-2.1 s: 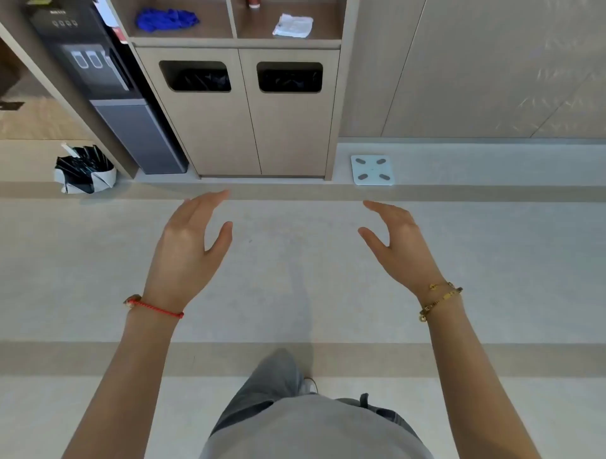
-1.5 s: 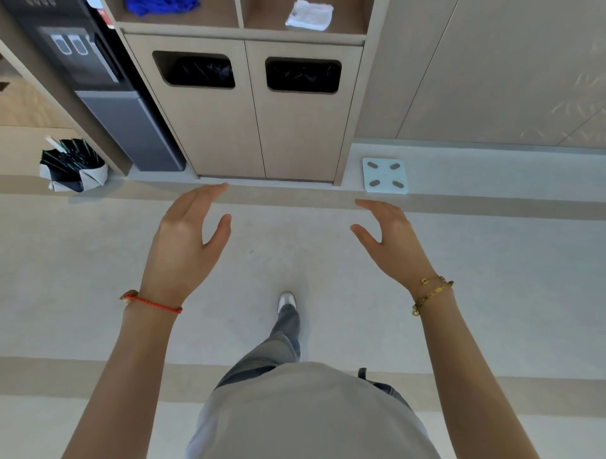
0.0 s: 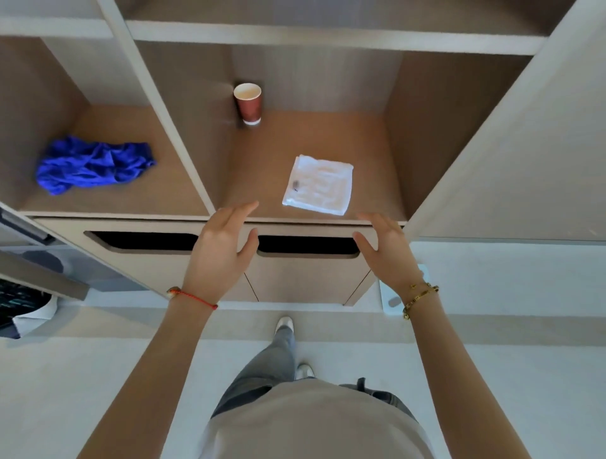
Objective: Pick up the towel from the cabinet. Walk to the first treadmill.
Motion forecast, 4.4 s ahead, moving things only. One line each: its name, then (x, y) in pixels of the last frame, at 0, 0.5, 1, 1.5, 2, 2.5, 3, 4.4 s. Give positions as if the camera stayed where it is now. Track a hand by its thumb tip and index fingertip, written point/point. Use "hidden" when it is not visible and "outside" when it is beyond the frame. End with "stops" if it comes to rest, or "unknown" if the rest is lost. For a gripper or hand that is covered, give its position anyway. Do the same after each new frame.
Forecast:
white towel: (319, 185) (319, 185) (315, 185) (339, 201) (388, 257) (438, 438) outside hidden
left hand: (250, 231)/(252, 204) (273, 197)/(274, 182) (274, 203)/(273, 190) (279, 202)/(282, 190) (307, 235)/(318, 223) (372, 332)/(389, 325) outside unknown
right hand: (357, 234)/(360, 219) (327, 184)/(346, 166) (321, 191)/(334, 177) (346, 205)/(358, 197) (388, 273)/(405, 269) outside outside unknown

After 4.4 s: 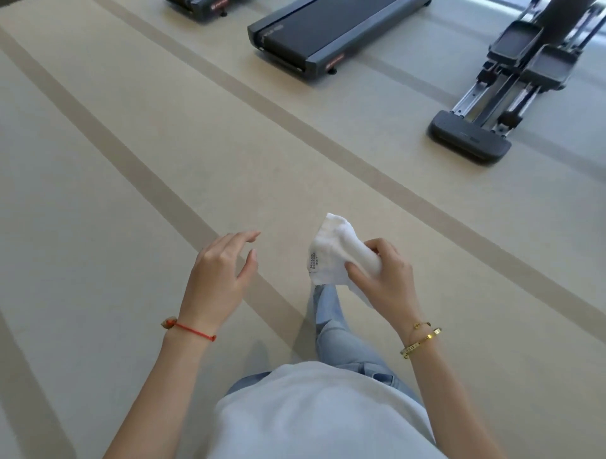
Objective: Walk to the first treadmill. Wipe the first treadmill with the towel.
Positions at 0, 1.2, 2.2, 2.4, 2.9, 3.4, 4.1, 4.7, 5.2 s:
white towel: (341, 254) outside outside outside outside outside outside outside outside
left hand: (250, 253)/(255, 236) outside outside outside outside outside outside outside outside
right hand: (350, 266)/(360, 256) (369, 2)/outside outside outside outside outside outside outside outside

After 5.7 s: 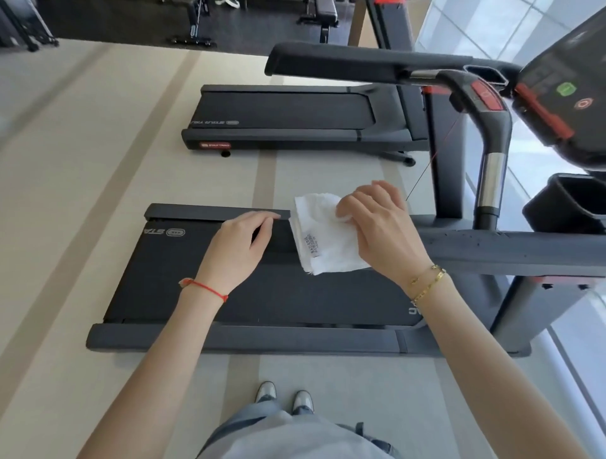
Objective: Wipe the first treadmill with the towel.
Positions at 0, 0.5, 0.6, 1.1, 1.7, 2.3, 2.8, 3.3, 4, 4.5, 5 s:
white towel: (334, 234) (372, 240) (368, 241) (338, 236) (275, 233) (303, 231) (344, 233) (344, 237) (373, 236) (388, 234) (384, 236)
left hand: (266, 221)/(277, 219) (264, 222)/(276, 217) (264, 223)/(275, 216) (256, 226)/(265, 213) (223, 239)/(235, 249) (251, 236)/(254, 221) (279, 219)/(288, 221) (279, 216)/(286, 223) stops
right hand: (374, 220)/(350, 214) (352, 220)/(350, 224) (345, 219)/(344, 220) (309, 209)/(327, 228) (232, 230)/(255, 225) (275, 210)/(294, 225) (321, 209)/(337, 232) (320, 224)/(326, 224) (356, 212)/(372, 232) (372, 214)/(383, 233) (364, 236)/(367, 221)

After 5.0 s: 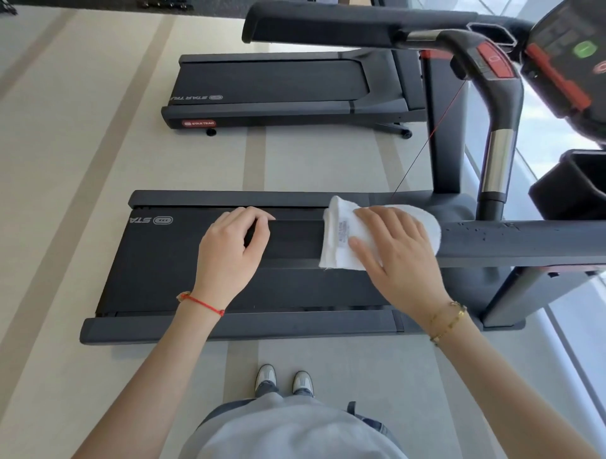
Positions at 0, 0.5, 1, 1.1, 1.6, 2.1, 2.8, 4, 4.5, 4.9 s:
white towel: (379, 236) (377, 238) (361, 239) (381, 234) (353, 234) (347, 235) (374, 239) (481, 233) (456, 228) (474, 234)
left hand: (259, 215)/(271, 221) (258, 218)/(270, 223) (258, 218)/(270, 223) (258, 219)/(270, 224) (260, 221)/(266, 223) (254, 219)/(264, 224) (307, 223)/(307, 223) (407, 208)/(395, 223) (388, 209)/(389, 240) (390, 207)/(387, 240)
right hand: (356, 237)/(359, 218) (356, 234)/(364, 223) (351, 221)/(361, 235) (370, 207)/(389, 231) (338, 211)/(362, 229) (331, 210)/(356, 226) (357, 236)/(360, 216) (453, 216)/(484, 232) (431, 211)/(448, 233) (468, 219)/(455, 229)

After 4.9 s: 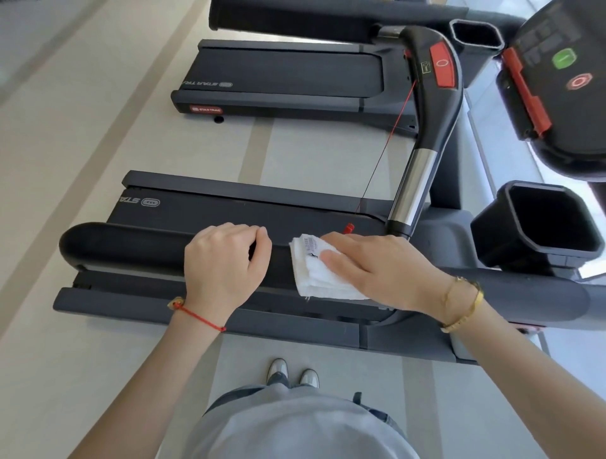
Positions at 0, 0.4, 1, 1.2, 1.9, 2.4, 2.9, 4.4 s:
white towel: (339, 269) (331, 265) (356, 273) (411, 278) (522, 296) (502, 288) (411, 274) (187, 246)
left hand: (253, 224)/(244, 261) (255, 226)/(247, 260) (254, 228)/(243, 265) (273, 225)/(265, 253) (405, 245)/(390, 271) (404, 243)/(385, 261) (325, 238)/(315, 256) (94, 217)/(116, 227)
right hand: (326, 250)/(327, 259) (297, 267)/(303, 242) (327, 273)/(334, 248) (384, 278)/(392, 254) (506, 284)/(494, 271) (482, 296)/(473, 267) (383, 289)/(383, 256) (148, 250)/(171, 225)

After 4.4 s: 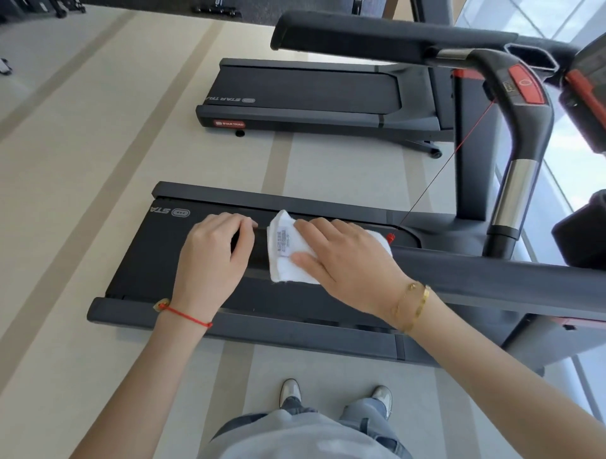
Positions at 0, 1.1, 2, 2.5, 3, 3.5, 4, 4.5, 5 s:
white towel: (325, 249) (450, 270) outside outside outside outside outside outside outside
left hand: (240, 221)/(250, 232) (382, 239)/(379, 254) (598, 259)/(586, 262) outside/(605, 223) outside/(591, 209) outside/(598, 212) outside/(595, 193) outside/(595, 193) outside/(593, 213)
right hand: (297, 252)/(300, 230) (418, 269)/(428, 246) outside outside outside outside/(604, 183) outside outside outside

